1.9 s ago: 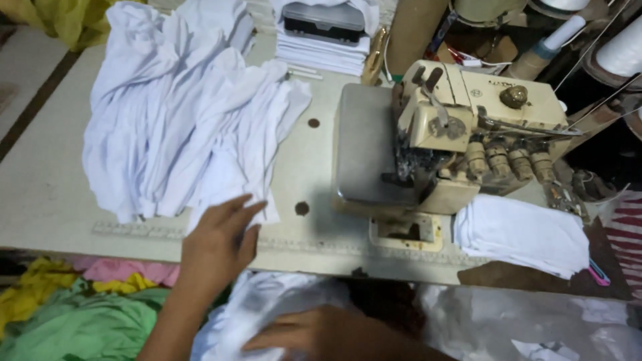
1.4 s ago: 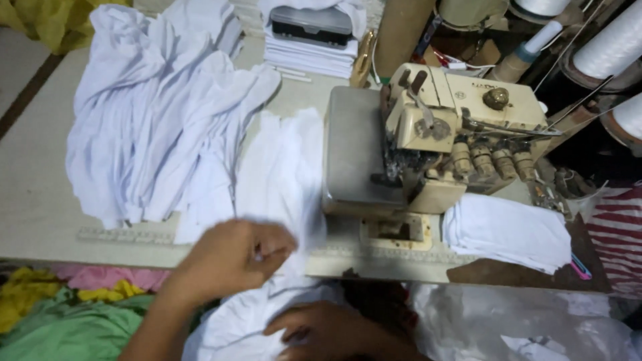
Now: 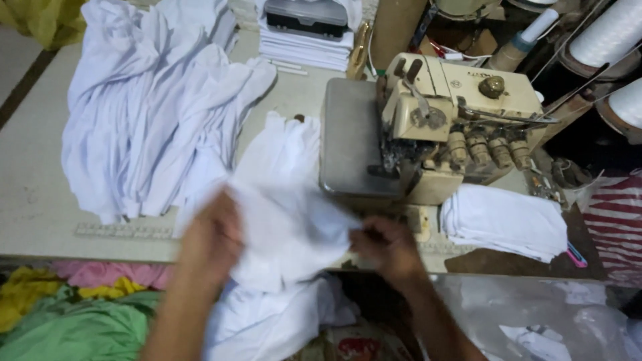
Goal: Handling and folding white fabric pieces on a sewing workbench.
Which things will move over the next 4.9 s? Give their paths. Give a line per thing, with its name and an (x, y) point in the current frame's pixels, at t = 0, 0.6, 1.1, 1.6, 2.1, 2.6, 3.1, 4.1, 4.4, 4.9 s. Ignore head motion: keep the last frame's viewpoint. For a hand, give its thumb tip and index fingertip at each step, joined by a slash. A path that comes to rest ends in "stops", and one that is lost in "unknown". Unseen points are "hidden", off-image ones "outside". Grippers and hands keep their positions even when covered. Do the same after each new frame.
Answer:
white fabric garment: (284, 216) (283, 194) (272, 170) (267, 219) (267, 216) (284, 208) stops
white fabric cuff strip: (505, 220) (505, 220) (505, 220) (505, 220) (505, 220) (505, 220) (515, 218) (551, 226) (520, 220) (520, 227)
left hand: (227, 196)/(225, 202) (290, 176)/(295, 137) (179, 39)/(164, 26) (345, 187)/(351, 181) (376, 209)/(388, 186) (456, 243)/(478, 229) (466, 221)/(482, 212) (508, 219)/(516, 218) (476, 209)/(492, 198) (467, 234)/(490, 223)
right hand: (352, 235)/(356, 235) (341, 150)/(338, 149) (424, 242)/(436, 222) (330, 317)/(325, 314) (365, 315)/(358, 307) (548, 243)/(549, 231) (530, 244)/(540, 231) (619, 226)/(611, 213) (562, 215)/(562, 207) (572, 236)/(567, 228)

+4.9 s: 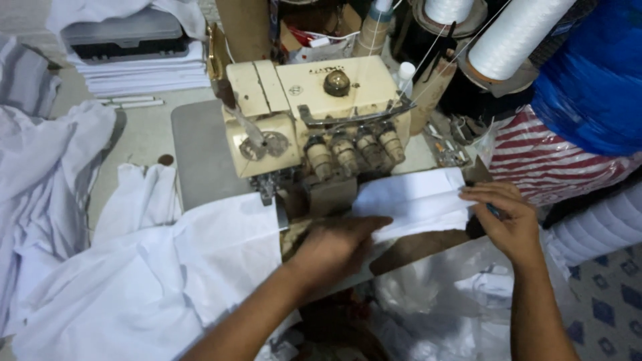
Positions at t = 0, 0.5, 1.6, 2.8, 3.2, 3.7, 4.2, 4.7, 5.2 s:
white fabric garment: (160, 279) (160, 279) (160, 279) (169, 286) (176, 284) (169, 286) (167, 293) (162, 277) (168, 253)
white fabric cuff strip: (419, 214) (425, 215) (267, 275) (261, 277) (260, 283) (252, 314) (253, 322) (247, 297) (245, 238)
left hand: (369, 241)/(388, 221) (381, 223)/(397, 221) (265, 214)/(254, 192) outside/(267, 332) outside/(278, 358) outside (270, 289)/(275, 260) (260, 297)/(279, 263) (250, 301)/(260, 291)
right hand: (471, 202)/(465, 196) (449, 223)/(456, 203) (279, 315)/(292, 316) (312, 321)/(325, 311) (308, 340)/(321, 340) outside outside (292, 341)/(269, 346) (292, 290)/(278, 278)

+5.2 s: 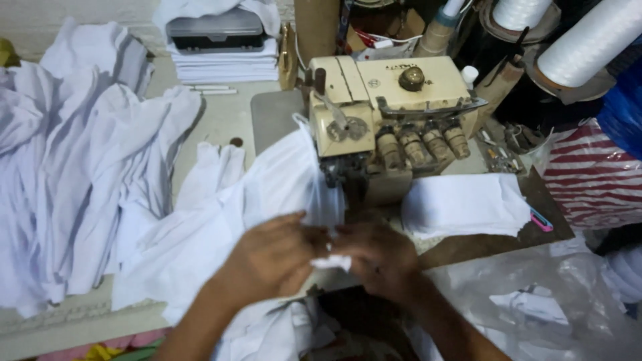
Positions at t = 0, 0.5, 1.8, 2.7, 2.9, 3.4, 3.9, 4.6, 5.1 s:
white fabric garment: (236, 221) (241, 211) (220, 249) (220, 249) (206, 212) (242, 259) (220, 270) (224, 271) (221, 251)
white fabric cuff strip: (326, 201) (286, 115) hidden hidden hidden hidden hidden hidden hidden
left hand: (317, 261)/(323, 256) (288, 176)/(305, 161) (193, 238)/(201, 243) (216, 262)/(163, 286) (43, 209)/(33, 189) (292, 196)/(291, 149) (304, 225)/(304, 201) (344, 234)/(338, 198) (374, 264)/(382, 235)
right hand: (348, 261)/(333, 252) (352, 229)/(350, 215) (324, 284)/(315, 268) (174, 196)/(195, 200) (213, 192)/(247, 182) (288, 320)/(281, 307) (295, 349)/(287, 335) (331, 333)/(325, 313) (360, 318)/(356, 308)

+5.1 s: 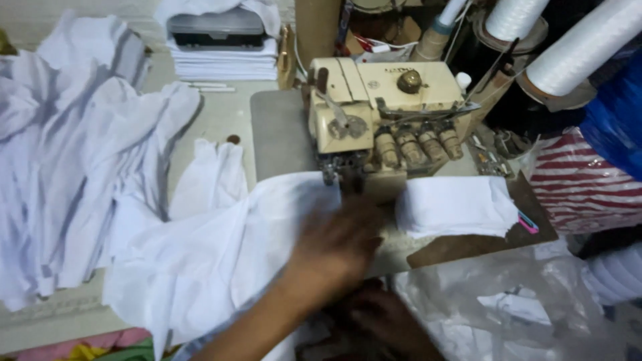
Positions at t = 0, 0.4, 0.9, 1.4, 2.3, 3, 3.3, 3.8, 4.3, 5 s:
white fabric garment: (216, 256) (216, 256) (216, 256) (216, 256) (216, 256) (216, 256) (216, 256) (218, 251) (225, 252) (230, 244)
white fabric cuff strip: (457, 205) (457, 205) (470, 193) (492, 161) (470, 206) (370, 228) (335, 232) (331, 249) (331, 239) (330, 237)
left hand: (375, 257)/(384, 229) (427, 248)/(436, 215) (423, 206)/(432, 207) (424, 202)/(448, 169) (429, 200)/(427, 190) (354, 180)/(363, 173) (335, 180)/(328, 162) (347, 221)/(343, 180) (322, 278)/(341, 250) (320, 322)/(332, 310)
right hand: (358, 313)/(353, 304) (478, 227)/(483, 197) (465, 220)/(480, 198) (530, 170)/(526, 161) (517, 194)/(520, 194) (380, 281)/(376, 264) (326, 301)/(329, 293) (318, 314)/(313, 278) (331, 316)/(335, 312) (341, 307)/(357, 299)

